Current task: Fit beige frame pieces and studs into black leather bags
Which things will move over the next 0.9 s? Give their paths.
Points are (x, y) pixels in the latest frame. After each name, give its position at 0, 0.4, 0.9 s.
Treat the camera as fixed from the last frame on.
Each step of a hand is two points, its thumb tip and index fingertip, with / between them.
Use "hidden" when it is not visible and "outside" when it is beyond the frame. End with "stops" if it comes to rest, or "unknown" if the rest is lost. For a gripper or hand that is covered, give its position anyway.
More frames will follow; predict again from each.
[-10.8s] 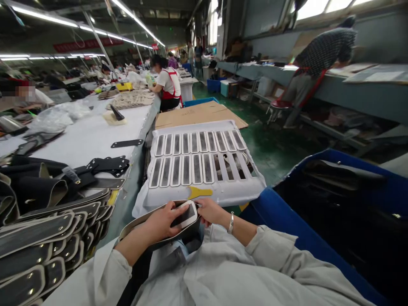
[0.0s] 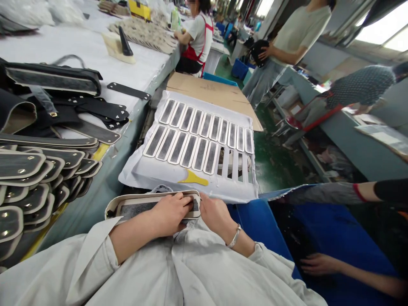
black leather bag: (153, 209) (157, 213) (161, 215)
left hand: (185, 227)/(191, 207) (162, 203)/(165, 186) (111, 208)/(118, 201)

